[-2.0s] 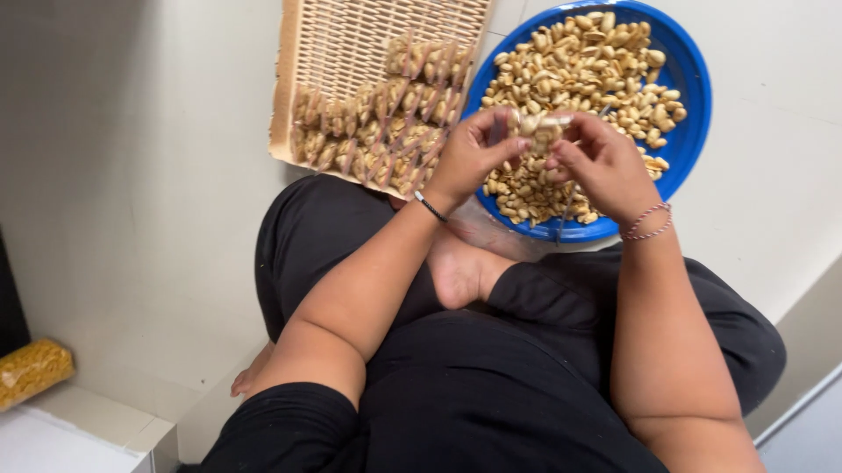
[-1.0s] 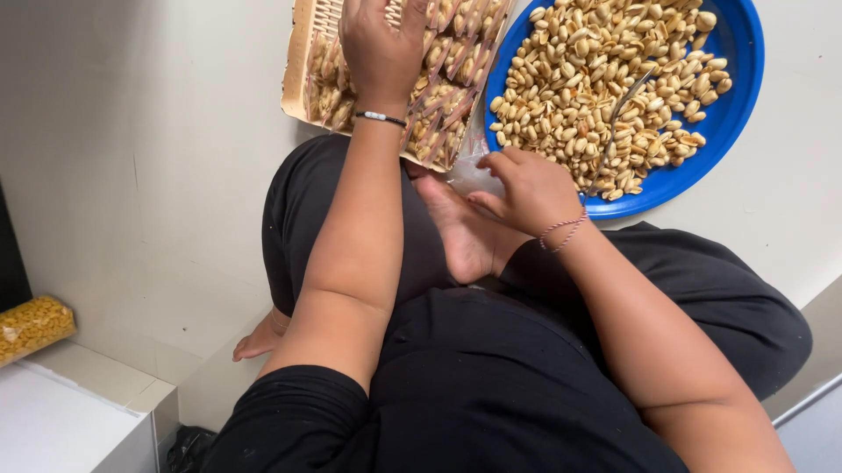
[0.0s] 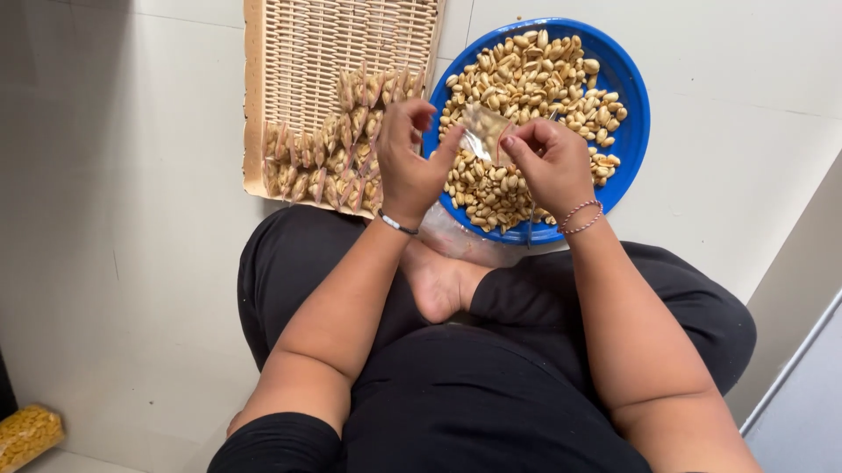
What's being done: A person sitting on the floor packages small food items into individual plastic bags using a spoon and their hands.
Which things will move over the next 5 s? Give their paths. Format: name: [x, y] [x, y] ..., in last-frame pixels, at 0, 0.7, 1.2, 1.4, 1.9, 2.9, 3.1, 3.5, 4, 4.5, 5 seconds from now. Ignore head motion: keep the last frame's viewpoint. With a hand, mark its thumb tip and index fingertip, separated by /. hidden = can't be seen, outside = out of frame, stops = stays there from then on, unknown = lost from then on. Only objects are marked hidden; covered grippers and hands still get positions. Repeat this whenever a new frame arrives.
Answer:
metal spoon: [533, 204] [533, 204] [533, 204] [533, 204] [533, 204] [533, 204] [533, 204] [533, 204] [540, 161] [562, 145] [685, 83]
small clear zip bag: [484, 133] [494, 149] [493, 152] [489, 147] [484, 158] [483, 173] [485, 169] [486, 171] [470, 140] [469, 144] [472, 151]
left hand: [464, 123]/[434, 109] [496, 158]/[499, 144] [480, 155]/[479, 140] [475, 146]/[481, 122] [490, 201]/[503, 132] [508, 198]/[500, 154] [506, 196]/[505, 153] [503, 199]/[497, 159] [498, 161]/[477, 121] [497, 169]/[476, 129] [497, 176]/[482, 136]
right hand: [504, 140]/[508, 141] [499, 159]/[503, 156] [509, 146]/[503, 150] [498, 154]/[493, 148] [511, 154]/[508, 161] [500, 166]/[496, 171] [500, 160]/[496, 166] [501, 167]/[494, 172] [533, 232]/[553, 221] [628, 152]/[584, 141] [744, 78]/[718, 76]

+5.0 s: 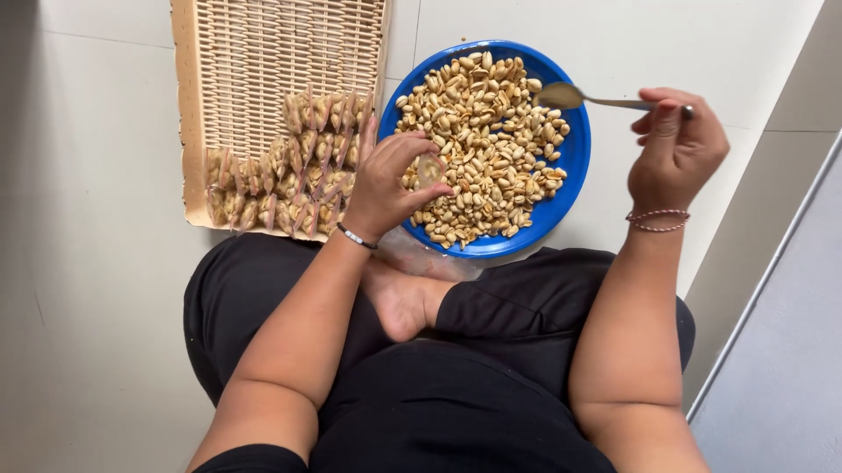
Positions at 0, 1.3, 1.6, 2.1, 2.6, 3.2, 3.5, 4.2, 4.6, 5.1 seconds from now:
metal spoon: [613, 102] [553, 124] [567, 125] [549, 133] [520, 154] [503, 188] [526, 184] [521, 192] [496, 196] [597, 131]
small clear zip bag: [429, 169] [433, 174] [432, 173] [433, 171] [448, 172] stops
right hand: [665, 94]/[644, 92] [612, 86]/[580, 102] [636, 87]/[601, 97] [610, 96]/[579, 107] [558, 126]/[543, 135] [501, 207]/[517, 193] [539, 199]/[547, 190] [544, 211]/[544, 199] [500, 205]/[508, 205] [659, 101]/[634, 108]

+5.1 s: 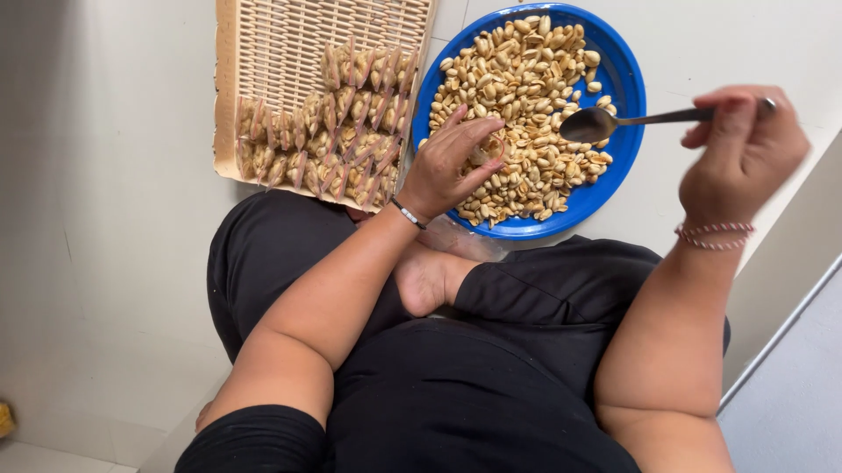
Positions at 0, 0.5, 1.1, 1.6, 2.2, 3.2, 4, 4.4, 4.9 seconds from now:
metal spoon: [658, 118] [605, 113] [641, 110] [566, 153] [553, 166] [539, 159] [520, 180] stops
small clear zip bag: [484, 148] [486, 150] [481, 149] [477, 151] [481, 152] [466, 133] [490, 156] [491, 156] [510, 152]
left hand: [497, 161]/[499, 122] [500, 165]/[502, 124] [497, 165]/[495, 120] [494, 162]/[492, 119] [496, 163]/[494, 119] [472, 147]/[481, 117] [495, 157]/[491, 125] [499, 151]/[494, 126] [498, 145]/[498, 135]
right hand: [744, 89]/[709, 96] [674, 71]/[638, 90] [763, 73]/[707, 80] [611, 148]/[598, 147] [574, 175]/[573, 174] [527, 201]/[527, 188] [512, 176]/[516, 151] [516, 164]/[518, 156] [529, 158]/[533, 153]

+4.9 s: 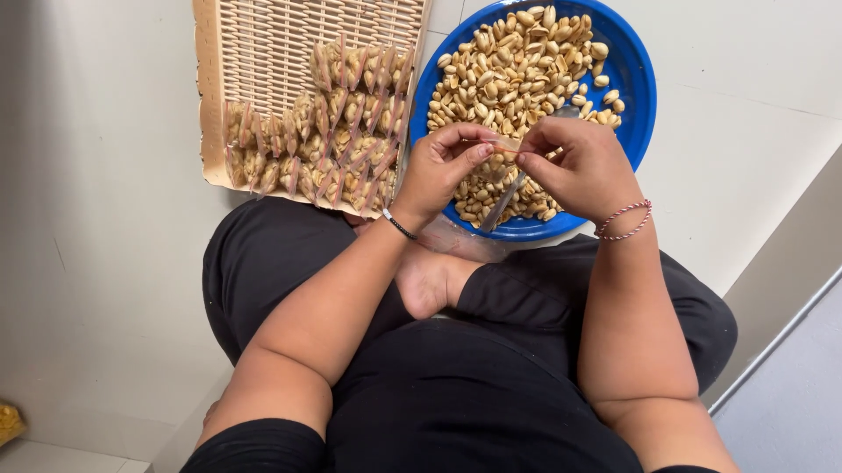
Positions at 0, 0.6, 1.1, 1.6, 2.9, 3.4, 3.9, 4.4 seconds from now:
small clear zip bag: [504, 155] [502, 156] [502, 161] [500, 163] [491, 140] [499, 144] [503, 140] [505, 141]
left hand: [491, 147]/[492, 137] [500, 154]/[498, 140] [502, 158]/[501, 148] [503, 160]/[502, 153] [493, 149]/[486, 120] [504, 162]/[477, 103] [500, 157]/[491, 123] [500, 153]/[493, 131]
right hand: [523, 160]/[527, 156] [521, 156]/[527, 155] [515, 155]/[524, 158] [514, 157]/[523, 158] [502, 170]/[520, 153] [505, 165]/[518, 150] [508, 159]/[513, 141] [511, 167]/[513, 126]

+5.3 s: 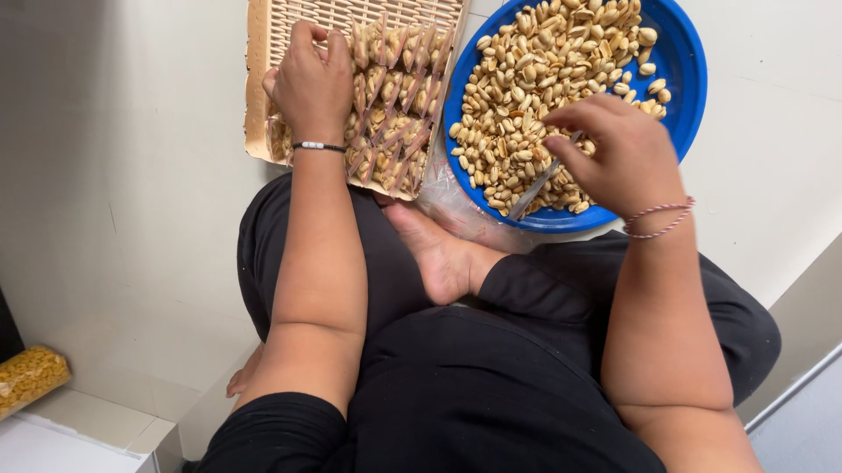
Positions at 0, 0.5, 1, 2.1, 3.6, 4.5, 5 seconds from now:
small clear zip bag: hidden hidden [475, 189] [534, 104] [527, 122] [516, 115] [511, 132]
left hand: [330, 34]/[330, 43] [318, 21]/[324, 15] [352, 22]/[355, 19] [477, 133]/[458, 141] [525, 110]/[520, 116] [523, 143]/[528, 67] [523, 129]/[530, 65]
right hand: [554, 141]/[551, 125] [449, 205]/[458, 197] [481, 185]/[480, 184] [553, 110]/[546, 118] [527, 120]/[536, 123] [528, 126]/[530, 118] [518, 135]/[512, 123]

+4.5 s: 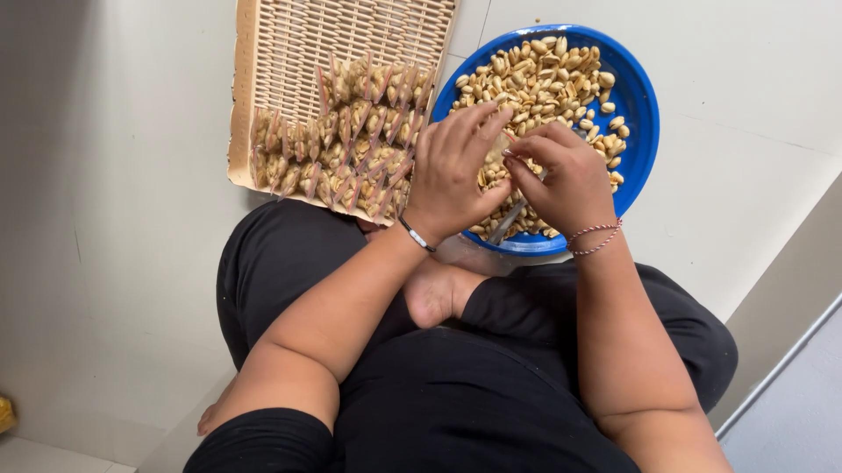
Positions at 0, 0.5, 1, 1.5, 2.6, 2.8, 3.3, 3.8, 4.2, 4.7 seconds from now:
metal spoon: [522, 201] [522, 201] [522, 201] [562, 168] [640, 135] [723, 123] [647, 128] [659, 130] [617, 139] [617, 144]
small clear zip bag: [500, 151] [495, 166] [488, 148] [485, 142] [493, 153] [495, 157] [497, 165] [496, 157] [501, 161] [504, 158]
left hand: [506, 176]/[511, 109] [505, 163]/[512, 106] [498, 161]/[506, 116] [499, 151]/[506, 114] [505, 163]/[516, 131] [508, 168]/[518, 132] [506, 175]/[519, 136] [497, 167]/[508, 126] [517, 180]/[511, 131] [508, 173]/[512, 121]
right hand: [510, 161]/[512, 154] [502, 169]/[497, 158] [538, 161]/[541, 139] [525, 220]/[517, 218] [660, 120]/[647, 128] [759, 97]/[737, 108] [694, 95]/[664, 108] [740, 93]/[704, 101] [666, 105]/[641, 113] [654, 118]/[634, 125]

